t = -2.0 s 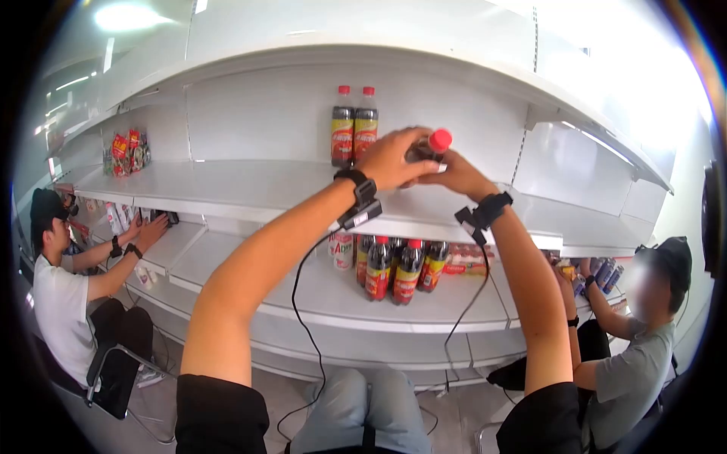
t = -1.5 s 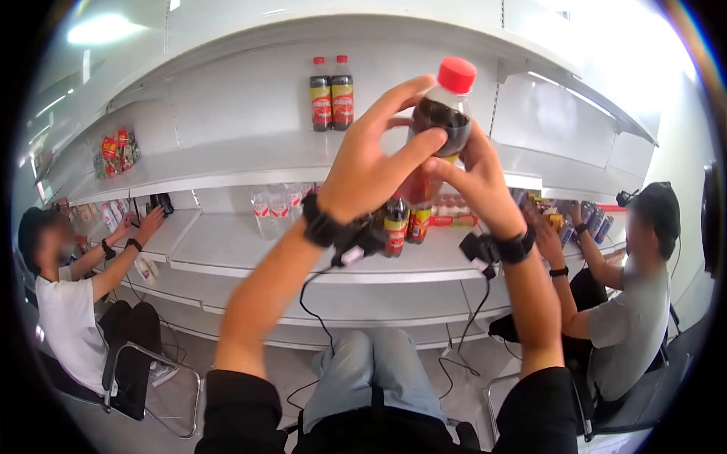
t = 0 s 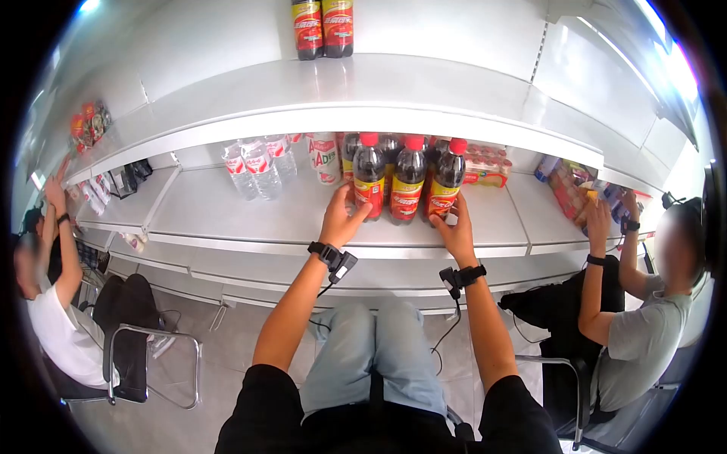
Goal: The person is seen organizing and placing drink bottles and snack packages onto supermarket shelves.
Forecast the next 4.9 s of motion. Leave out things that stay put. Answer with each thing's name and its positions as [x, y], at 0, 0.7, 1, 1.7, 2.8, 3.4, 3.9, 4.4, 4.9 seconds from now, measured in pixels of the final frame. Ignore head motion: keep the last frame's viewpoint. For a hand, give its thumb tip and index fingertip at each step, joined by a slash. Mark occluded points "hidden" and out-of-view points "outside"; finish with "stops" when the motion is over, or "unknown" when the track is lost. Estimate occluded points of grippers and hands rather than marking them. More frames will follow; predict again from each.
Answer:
red-capped cola bottle: [337, 20] [337, 20] [337, 20] [337, 20] [333, 6] [340, 5] outside [381, 240] [393, 201]
left hand: [369, 206]/[354, 184] [373, 214]/[358, 190] [371, 213]/[354, 190] outside [333, 10]/outside [347, 24]/[336, 4] [352, 29]/[329, 3] [378, 277]/[362, 199] [396, 224]/[382, 184]
right hand: [433, 217]/[454, 189] [423, 220]/[443, 192] [422, 221]/[446, 192] outside [337, 1]/[345, 3] outside outside [368, 297]/[393, 184] [384, 244]/[403, 212]

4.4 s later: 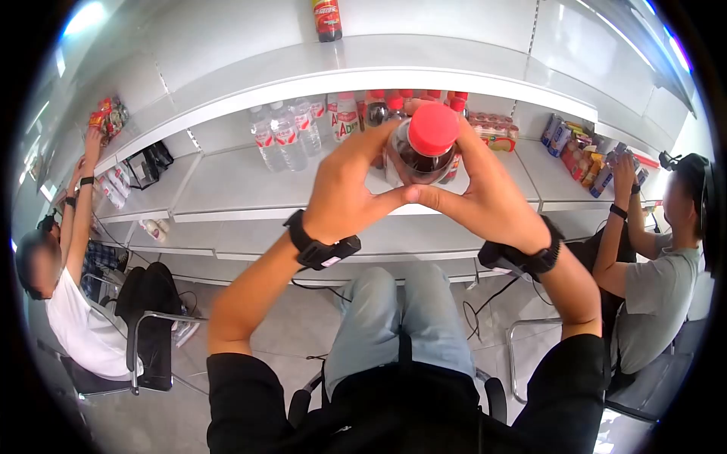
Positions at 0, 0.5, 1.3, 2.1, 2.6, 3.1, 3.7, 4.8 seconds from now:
left hand: [417, 191]/[401, 125] [421, 171]/[405, 140] [403, 191]/[395, 172] [395, 188]/[377, 161] [390, 200]/[379, 173] [367, 208]/[362, 187] [366, 212]/[362, 189] [365, 217]/[367, 193]
right hand: [415, 191]/[428, 102] [409, 197]/[424, 169] [411, 197]/[426, 174] [409, 202]/[424, 171] [440, 187]/[442, 181] [558, 313]/[543, 298] [539, 325]/[523, 310] [569, 277]/[544, 254]

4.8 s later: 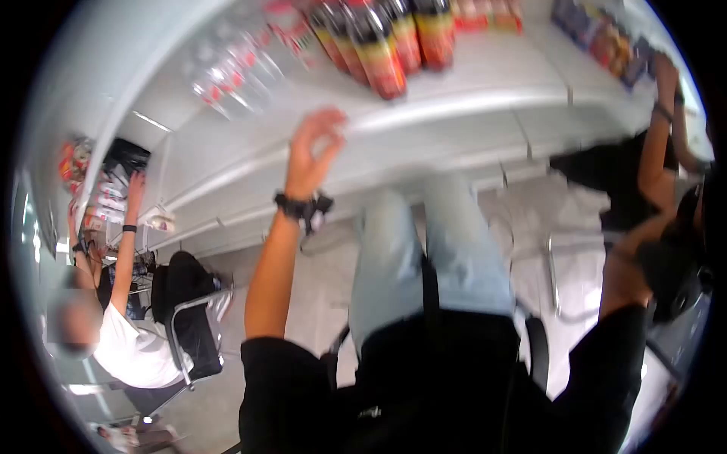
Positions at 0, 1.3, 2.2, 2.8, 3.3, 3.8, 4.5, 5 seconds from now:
red-capped cola bottle: hidden outside outside outside [430, 44] [464, 61] [433, 50] [428, 48]
left hand: [342, 149]/[337, 120] outside unknown
right hand: [667, 268]/[639, 224] outside unknown

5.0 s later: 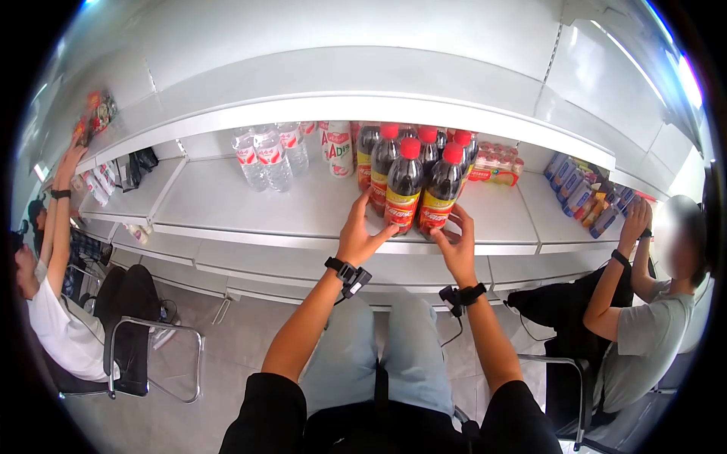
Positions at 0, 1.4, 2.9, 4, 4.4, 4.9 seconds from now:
red-capped cola bottle: [402, 188] [417, 221] [481, 265] [471, 266] stops
left hand: [395, 230]/[368, 191] [423, 203]/[415, 174] [476, 282]/[471, 262] [460, 286]/[460, 267] [460, 289]/[461, 270] [467, 288]/[462, 270]
right hand: [433, 230]/[453, 207] [445, 283]/[441, 279] [478, 275]/[491, 262] [467, 274]/[480, 264] [466, 272]/[481, 264] [476, 264]/[485, 258]

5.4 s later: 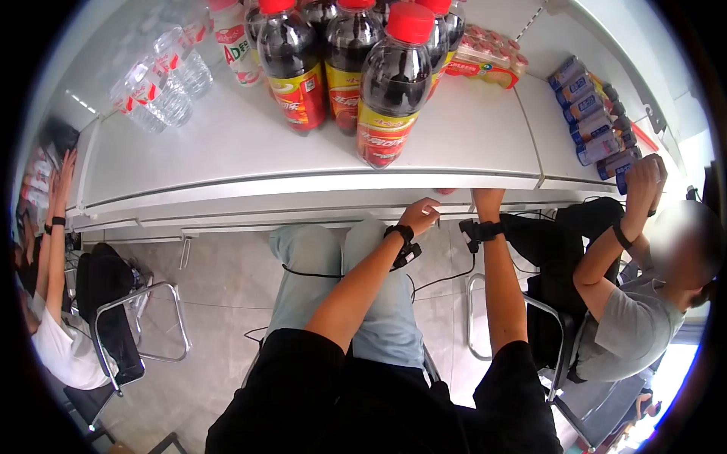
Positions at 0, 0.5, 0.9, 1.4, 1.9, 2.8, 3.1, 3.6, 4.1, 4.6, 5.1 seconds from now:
red-capped cola bottle: [445, 191] [444, 193] [449, 193] [452, 214] stops
red-capped cola bottle: [393, 91] [393, 91] [393, 91] [393, 91] [391, 98] [432, 240] [434, 200] [447, 192] [418, 208] stops
red-capped cola bottle: [293, 68] [293, 68] [293, 68] [293, 68] [293, 68] [293, 68] [293, 68] [293, 68] [293, 68] [280, 75] [287, 115]
left hand: [438, 214]/[438, 205] [426, 214]/[424, 204] [424, 228]/[428, 216] [357, 257]/[371, 239] [375, 167]/[351, 119] [429, 272]/[430, 228] [439, 207]/[436, 183] [447, 182]/[446, 169] [417, 244]/[431, 237] [275, 129]/[244, 89] [302, 158]/[269, 100]
right hand: [476, 171]/[480, 168] [477, 176]/[480, 166] [480, 174]/[480, 165] [482, 195]/[490, 189] [410, 92]/[452, 38] [442, 252]/[453, 226] [443, 196]/[450, 185] [455, 179]/[456, 178] [460, 221]/[461, 209] [243, 104]/[234, 21] [239, 162]/[210, 104]

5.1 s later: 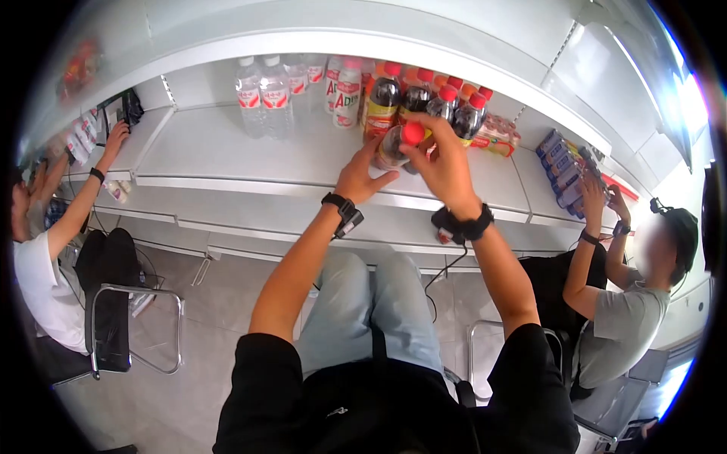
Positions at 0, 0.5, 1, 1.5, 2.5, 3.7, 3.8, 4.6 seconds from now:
red-capped cola bottle: [396, 146] [437, 244] [440, 227] stops
red-capped cola bottle: [441, 108] [441, 108] [441, 108] [441, 108] [423, 138] [421, 226] [421, 224] [430, 216]
left hand: [396, 175]/[379, 137] [425, 266]/[431, 229] [439, 240]/[437, 214] [439, 234]/[435, 213] [425, 169]/[402, 135] [422, 237]/[415, 215] [422, 237]/[416, 216] [431, 237]/[439, 227]
right hand: [407, 150]/[412, 119] [454, 244]/[462, 220] [447, 227]/[453, 215] [453, 219]/[453, 213] [430, 119]/[439, 94] [423, 228]/[427, 216] [424, 226]/[429, 214] [485, 182]/[485, 166]

